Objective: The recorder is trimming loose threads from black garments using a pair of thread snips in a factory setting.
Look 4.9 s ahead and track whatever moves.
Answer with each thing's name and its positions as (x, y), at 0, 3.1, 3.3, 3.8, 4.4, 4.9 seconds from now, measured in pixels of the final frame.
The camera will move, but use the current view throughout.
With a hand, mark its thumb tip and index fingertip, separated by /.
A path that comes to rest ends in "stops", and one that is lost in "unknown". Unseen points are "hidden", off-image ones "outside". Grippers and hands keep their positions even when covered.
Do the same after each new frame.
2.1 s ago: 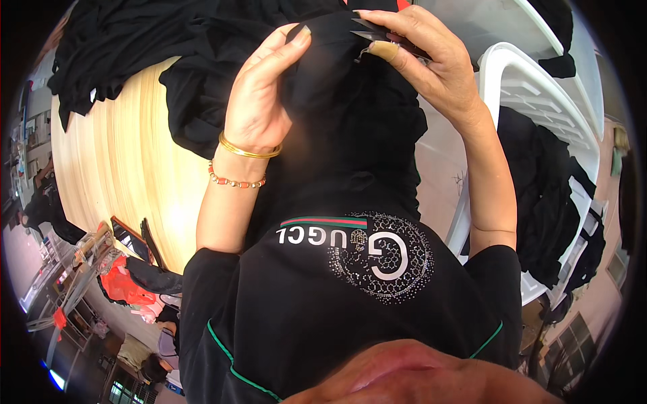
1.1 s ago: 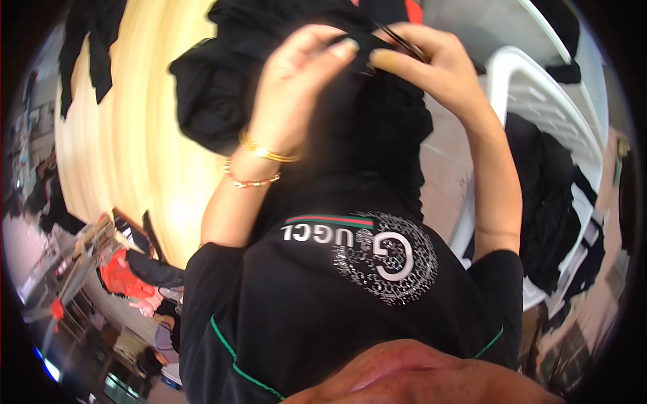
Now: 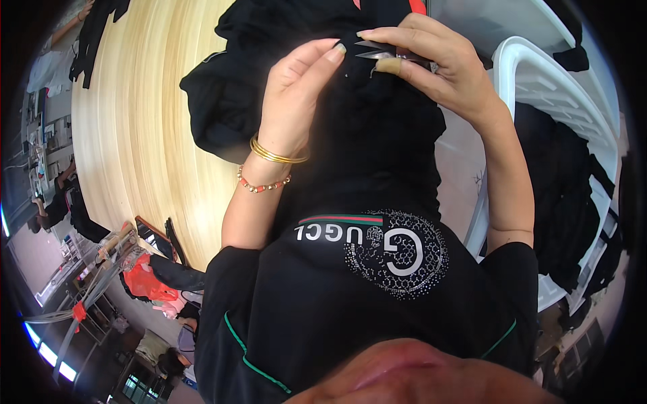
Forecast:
thread snips: (394, 53) (485, 26) (509, 57) (465, 28) (382, 64) (377, 70)
black garment: (334, 86) (139, 110) stops
black garment: hidden (377, 57) (402, 59) (361, 61) (346, 103) (346, 108)
left hand: (337, 53)/(347, 41) (378, 74)/(353, 32) (379, 56)/(374, 26) (314, 53)/(326, 38) (332, 62)/(345, 58) (337, 70)/(358, 69)
right hand: (389, 64)/(368, 33) (477, 48)/(469, 38) (471, 63)/(470, 59) (450, 32)/(451, 37) (375, 74)/(355, 40) (381, 76)/(364, 50)

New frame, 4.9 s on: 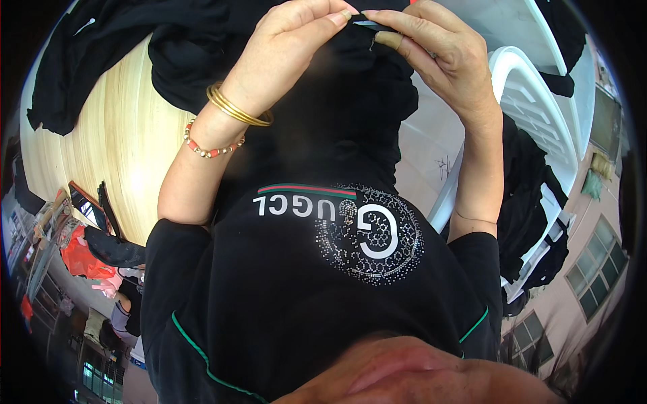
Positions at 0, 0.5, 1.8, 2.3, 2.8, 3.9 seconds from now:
thread snips: (384, 29) (496, 17) (411, 25) (413, 22) (414, 19) (414, 33)
black garment: (339, 61) (349, 43) (344, 49) (350, 44) (350, 53) (355, 59)
left hand: (346, 16)/(368, 22) (338, 27)/(354, 8) (339, 22)/(358, 9) (318, 23)/(326, 8) (344, 25)/(359, 13) (345, 31)/(358, 17)
right hand: (385, 38)/(378, 6) (454, 8)/(456, 17) (394, 33)/(388, 6) outside/(422, 2) (396, 27)/outside (409, 47)/(402, 21)

